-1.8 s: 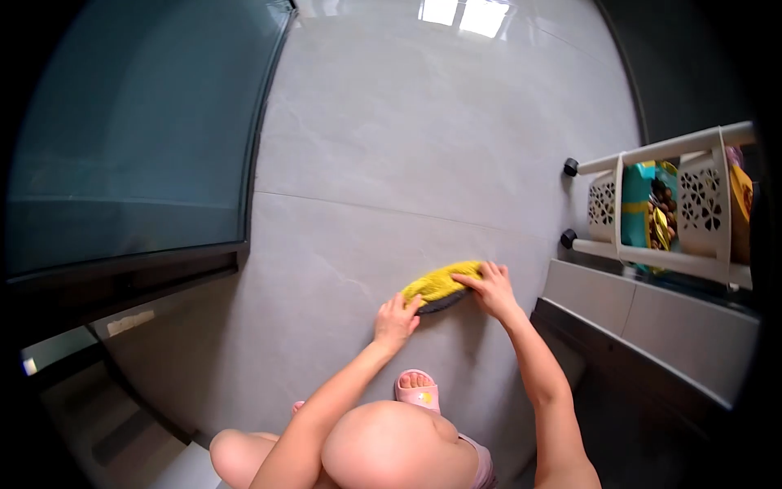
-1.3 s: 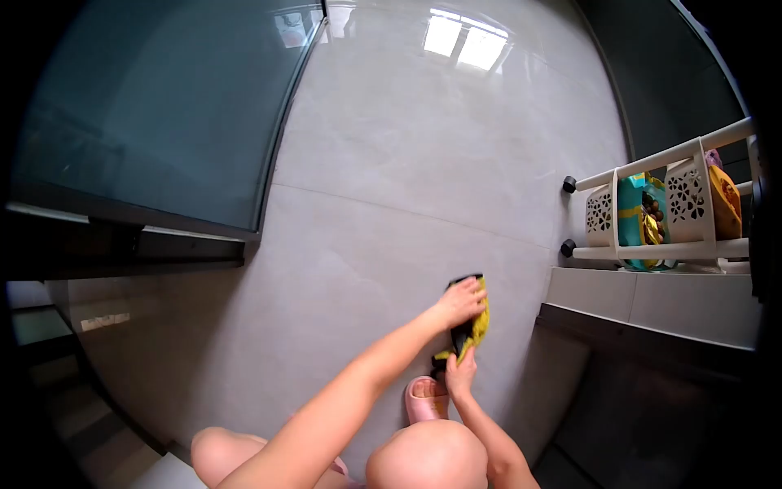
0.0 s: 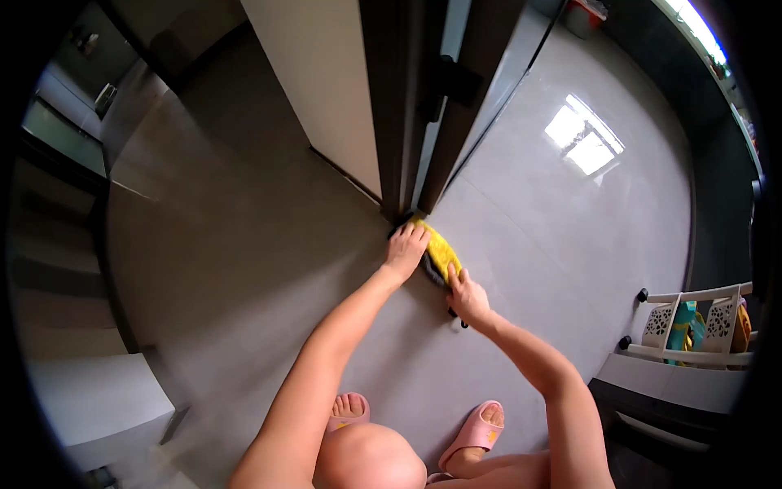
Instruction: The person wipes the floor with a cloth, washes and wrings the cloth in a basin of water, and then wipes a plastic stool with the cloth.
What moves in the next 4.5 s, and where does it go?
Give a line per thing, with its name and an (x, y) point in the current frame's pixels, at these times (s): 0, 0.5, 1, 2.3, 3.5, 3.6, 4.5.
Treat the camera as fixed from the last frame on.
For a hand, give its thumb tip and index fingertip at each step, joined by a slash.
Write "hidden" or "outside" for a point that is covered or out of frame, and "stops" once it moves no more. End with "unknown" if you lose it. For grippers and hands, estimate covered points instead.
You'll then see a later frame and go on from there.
yellow and dark grey cloth: (437, 254) (368, 236) (306, 230) (482, 334) (552, 440) (551, 438) (563, 465)
left hand: (421, 243)/(425, 234) (353, 226)/(356, 212) (275, 233)/(279, 217) (440, 329)/(464, 325) (521, 464)/(544, 438) (519, 462)/(542, 437) (545, 465)/(557, 464)
right hand: (449, 298)/(452, 266) (373, 273)/(379, 241) (339, 244)/(324, 227) (507, 355)/(495, 331) (557, 438)/(562, 429) (559, 430)/(566, 423) (573, 467)/(576, 466)

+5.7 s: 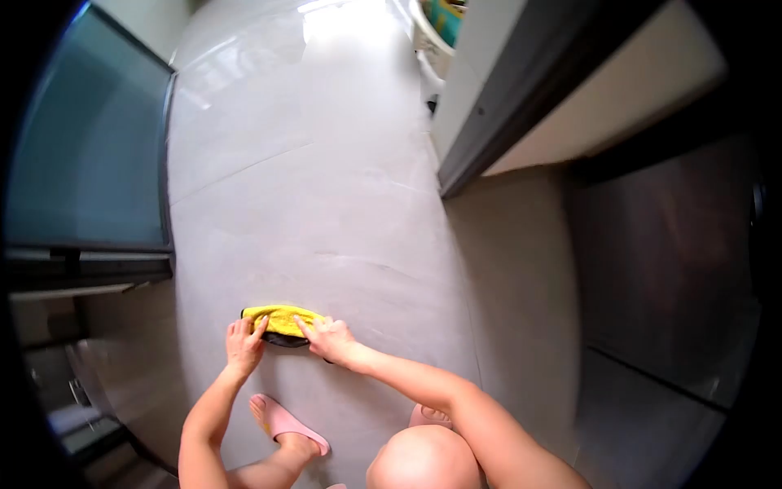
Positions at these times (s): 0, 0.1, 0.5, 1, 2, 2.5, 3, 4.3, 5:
yellow and dark grey cloth: (282, 324) (289, 318) (416, 214) (278, 289) (239, 384) (320, 357) (213, 427) (283, 401) (331, 420)
left hand: (256, 334)/(266, 317) (267, 328)/(273, 309) (380, 213)/(398, 199) (254, 287)/(264, 276) (268, 408)/(252, 398) (293, 362)/(292, 350) (208, 433)/(205, 424) (304, 426)/(291, 416) (338, 444)/(325, 431)
right hand: (313, 342)/(298, 314) (323, 337)/(306, 312) (449, 232)/(445, 206) (312, 326)/(304, 287) (230, 358)/(224, 375) (362, 374)/(343, 345) (235, 437)/(218, 422) (285, 378)/(276, 391) (342, 412)/(324, 413)

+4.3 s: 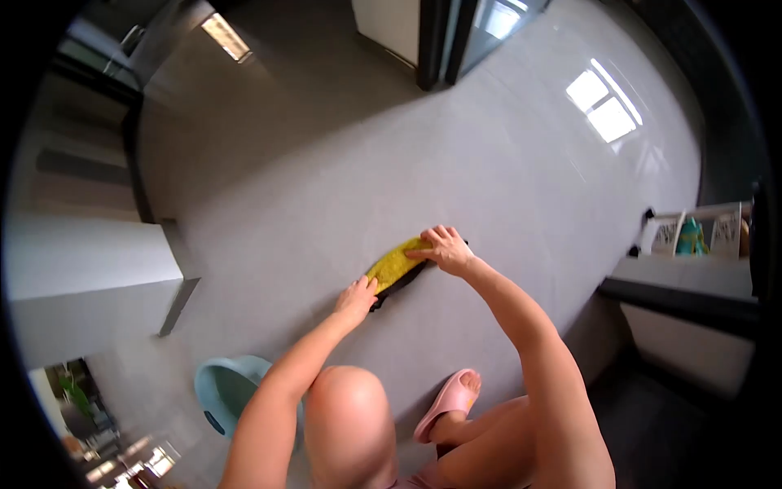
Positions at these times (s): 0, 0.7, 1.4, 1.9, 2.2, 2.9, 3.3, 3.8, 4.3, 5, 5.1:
yellow and dark grey cloth: (396, 268) (412, 321) (475, 357) (455, 394) (487, 387) (422, 458) (428, 404) (413, 402) (436, 442) (386, 404) (382, 405)
left hand: (375, 299)/(374, 281) (375, 339)/(385, 320) (438, 372)/(463, 358) (415, 395)/(440, 391) (453, 389)/(477, 384) (418, 456)/(432, 461) (426, 397)/(436, 399) (394, 419)/(398, 401) (417, 436)/(434, 436) (324, 415)/(336, 407) (283, 414)/(295, 402)
right hand: (434, 260)/(411, 257) (440, 326)/(426, 313) (496, 363)/(490, 350) (465, 400)/(468, 389) (502, 391)/(503, 380) (401, 466)/(422, 465) (407, 416)/(430, 413) (429, 399)/(421, 392) (436, 456)/(449, 448) (365, 407)/(401, 405) (366, 412)/(398, 405)

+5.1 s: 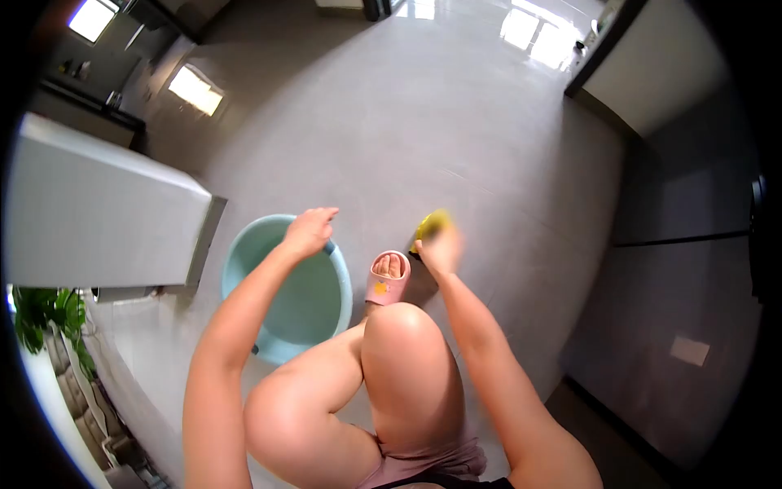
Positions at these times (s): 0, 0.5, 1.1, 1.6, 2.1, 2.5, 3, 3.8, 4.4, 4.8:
yellow and dark grey cloth: (430, 227) (422, 304) (432, 306) (439, 303) (393, 295) (456, 337) (471, 329) (415, 357) (279, 335) (262, 327)
light blue plastic basin: (288, 291) (288, 291) (288, 291) (288, 291) (288, 291) (288, 291) (288, 291) (295, 281) (292, 305) (279, 309)
left hand: (325, 226)/(335, 209) (287, 294)/(292, 280) (359, 337)/(365, 325) (421, 323)/(421, 294) (390, 337)/(388, 311) (442, 361)/(444, 334) (350, 345)/(367, 333) (286, 362)/(287, 360) (269, 376)/(270, 377) (235, 363)/(239, 356)
right hand: (417, 243)/(446, 224) (413, 322)/(437, 300) (439, 310)/(446, 281) (450, 316)/(444, 288) (414, 275)/(396, 276) (466, 346)/(475, 322) (467, 344)/(480, 318) (407, 354)/(408, 349) (265, 318)/(265, 311) (258, 314)/(258, 306)

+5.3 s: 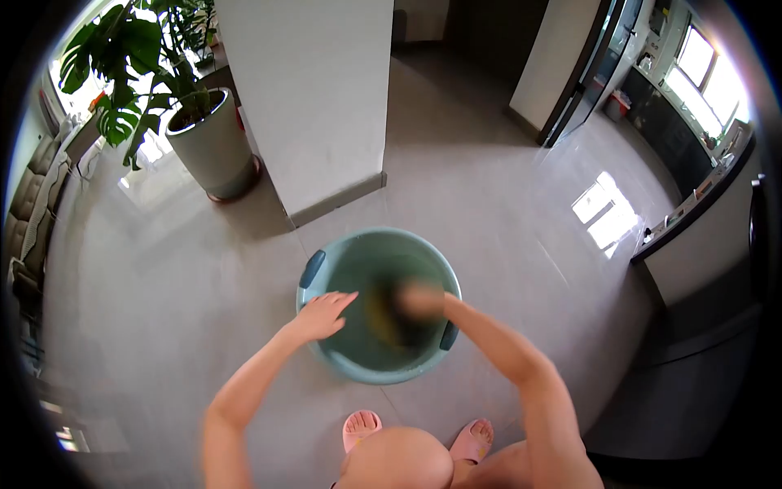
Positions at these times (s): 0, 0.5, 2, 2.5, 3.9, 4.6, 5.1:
yellow and dark grey cloth: (393, 315) (391, 314) (379, 326) (390, 324) (386, 316) (378, 328) (387, 316)
left hand: (343, 323)/(353, 297) (379, 315)/(383, 287) (362, 299)/(350, 295) (353, 282)/(367, 287) (349, 291)/(370, 288) (365, 310)/(362, 308) (362, 288)/(381, 289)
right hand: (401, 302)/(401, 301) (419, 289)/(409, 282) (381, 295)/(378, 278) (372, 288)/(379, 282) (340, 308)/(349, 303) (383, 302)/(376, 288) (361, 308)/(371, 301)

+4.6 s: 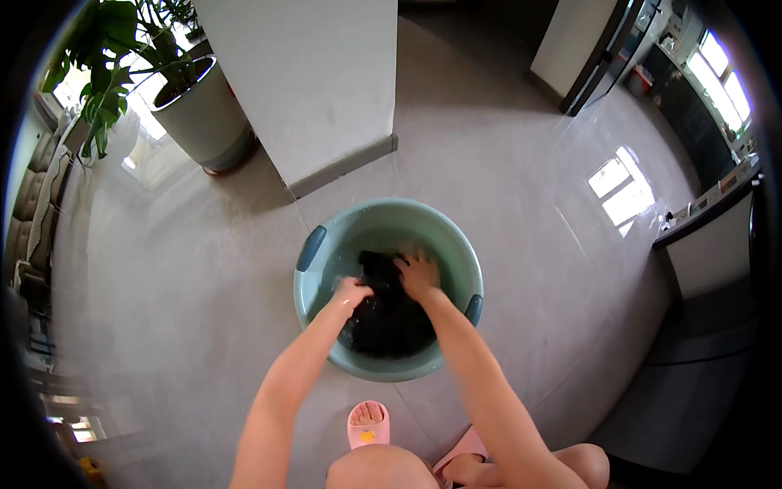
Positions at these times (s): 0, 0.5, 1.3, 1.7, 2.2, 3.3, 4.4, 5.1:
yellow and dark grey cloth: (387, 312) (397, 301) (381, 314) (384, 309) (381, 305) (385, 300) (409, 263) (382, 296)
left hand: (373, 292)/(370, 288) (370, 267)/(391, 268) (367, 288)/(354, 277) (364, 254)/(382, 267) (371, 269)/(385, 273) (365, 262)/(389, 263) (349, 252)/(357, 251) (362, 270)/(366, 255)
right hand: (393, 282)/(385, 267) (367, 293)/(379, 285) (395, 276)/(399, 258) (379, 281)/(381, 268) (377, 256)/(388, 255) (346, 294)/(363, 285) (414, 261)/(430, 256) (385, 262)/(387, 241)

